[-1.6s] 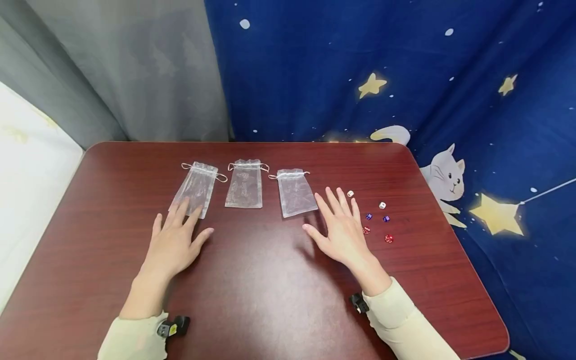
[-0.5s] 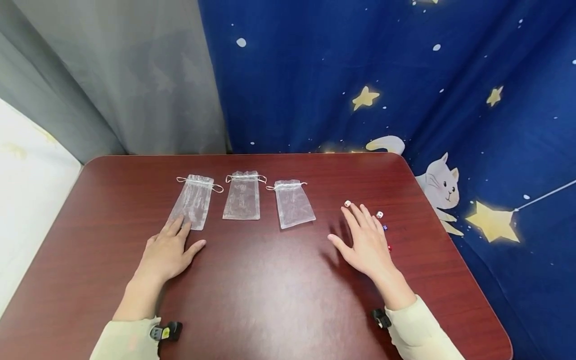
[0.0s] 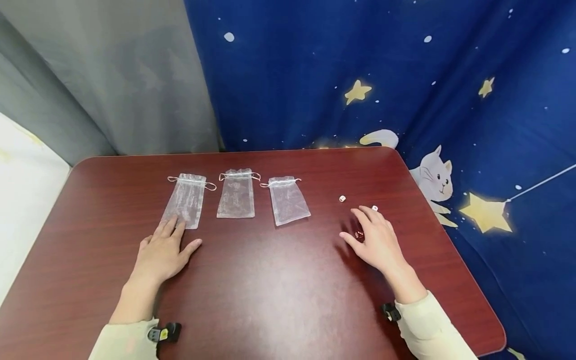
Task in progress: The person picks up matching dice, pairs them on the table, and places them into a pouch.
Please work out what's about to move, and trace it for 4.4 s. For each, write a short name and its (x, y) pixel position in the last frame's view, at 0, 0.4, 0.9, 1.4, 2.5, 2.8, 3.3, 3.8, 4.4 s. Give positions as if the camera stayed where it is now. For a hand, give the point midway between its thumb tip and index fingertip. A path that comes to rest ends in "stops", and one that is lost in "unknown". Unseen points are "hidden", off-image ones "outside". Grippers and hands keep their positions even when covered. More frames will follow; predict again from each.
red die: (358, 235) (358, 235) (360, 238) (356, 232) (301, 232) (282, 235) (246, 247) (240, 251) (241, 252)
right hand: (342, 223) (351, 233) (354, 238) (351, 236) (296, 235) (276, 239) (242, 251) (236, 254) (247, 240)

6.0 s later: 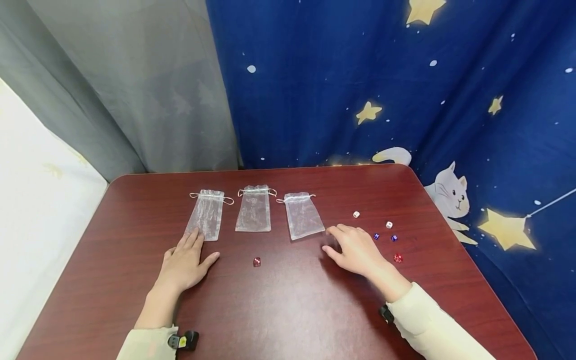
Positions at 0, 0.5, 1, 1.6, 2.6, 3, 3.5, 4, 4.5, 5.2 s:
red die: (398, 258) (398, 258) (398, 258) (398, 258) (398, 258) (401, 258) (397, 255) (383, 252) (364, 249) (335, 246)
right hand: (321, 242) (337, 244) (350, 248) (370, 250) (388, 257) (390, 260) (388, 259) (374, 256) (354, 253) (326, 249)

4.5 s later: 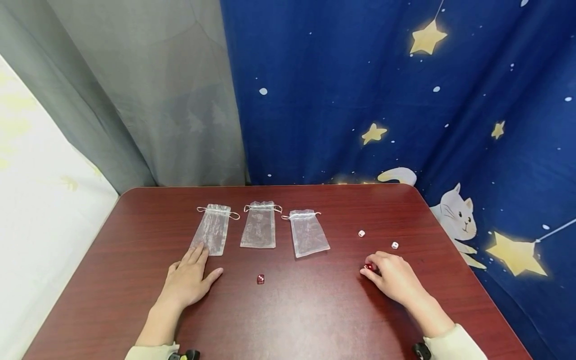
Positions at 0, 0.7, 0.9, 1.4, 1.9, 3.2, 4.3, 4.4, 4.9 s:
red die: (370, 267) (340, 263) (335, 262) (321, 263) (307, 268) (291, 276) stops
right hand: (359, 270) (331, 266) (326, 266) (311, 268) (299, 273) (284, 283) stops

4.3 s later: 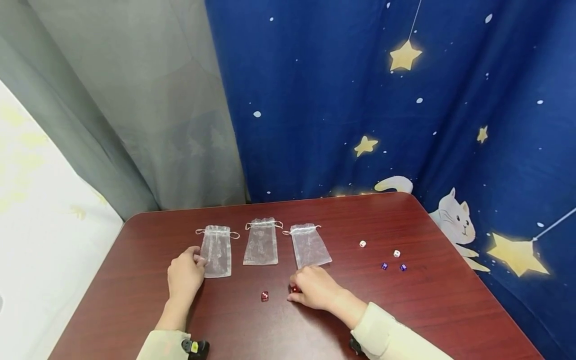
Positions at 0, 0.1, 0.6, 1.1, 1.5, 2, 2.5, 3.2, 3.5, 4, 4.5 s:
sheer white drawstring pouch: (216, 251) (218, 251) (221, 248) (221, 244) (225, 241) (229, 239) (237, 243) (246, 245) (252, 246) (261, 251) (262, 253)
left hand: (195, 254) (196, 254) (201, 255) (201, 253) (203, 251) (207, 250) (215, 254) (225, 257) (231, 259) (240, 261) (241, 263)
right hand: (288, 298) (288, 298) (286, 297) (286, 296) (286, 292) (285, 284) (282, 271) (280, 259) (278, 254) (275, 246) (273, 243)

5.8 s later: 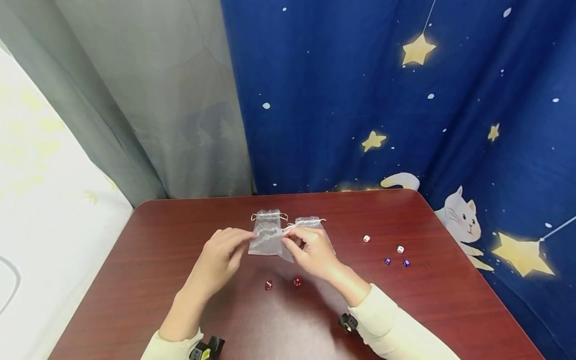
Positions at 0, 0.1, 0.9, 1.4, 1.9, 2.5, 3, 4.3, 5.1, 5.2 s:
red die: (268, 285) (268, 285) (268, 285) (268, 285) (268, 285) (269, 284) (269, 270) (276, 243) (262, 241) (261, 241)
sheer white drawstring pouch: (271, 242) (270, 242) (254, 245) (254, 245) (252, 246) (252, 248) (252, 248) (256, 251) (262, 257) (262, 257)
left hand: (246, 239) (244, 241) (228, 243) (226, 244) (224, 246) (225, 247) (228, 247) (231, 248) (242, 251) (243, 251)
right hand: (276, 241) (275, 243) (263, 263) (260, 279) (257, 286) (260, 291) (261, 277) (265, 248) (251, 246) (251, 246)

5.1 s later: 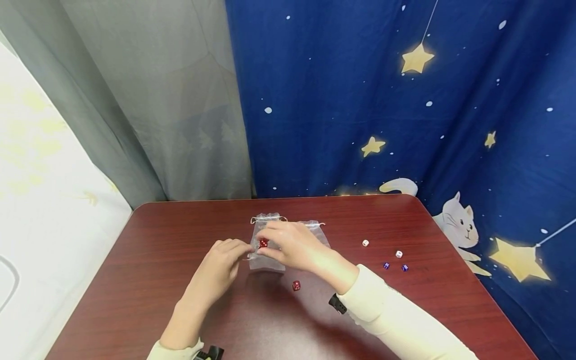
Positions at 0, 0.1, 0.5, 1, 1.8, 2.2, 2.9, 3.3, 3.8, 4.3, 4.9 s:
red die: (264, 243) (263, 243) (267, 271) (257, 271) (258, 272) stops
red die: (296, 286) (296, 286) (296, 286) (296, 286) (296, 286) (296, 286) hidden hidden (298, 283) (297, 277) (290, 254)
sheer white drawstring pouch: (263, 259) (263, 259) (258, 261) stops
right hand: (252, 249) (252, 248) (255, 245) (269, 246) (284, 258) (283, 267) (283, 282) (281, 286) (287, 290) (287, 284) (281, 260)

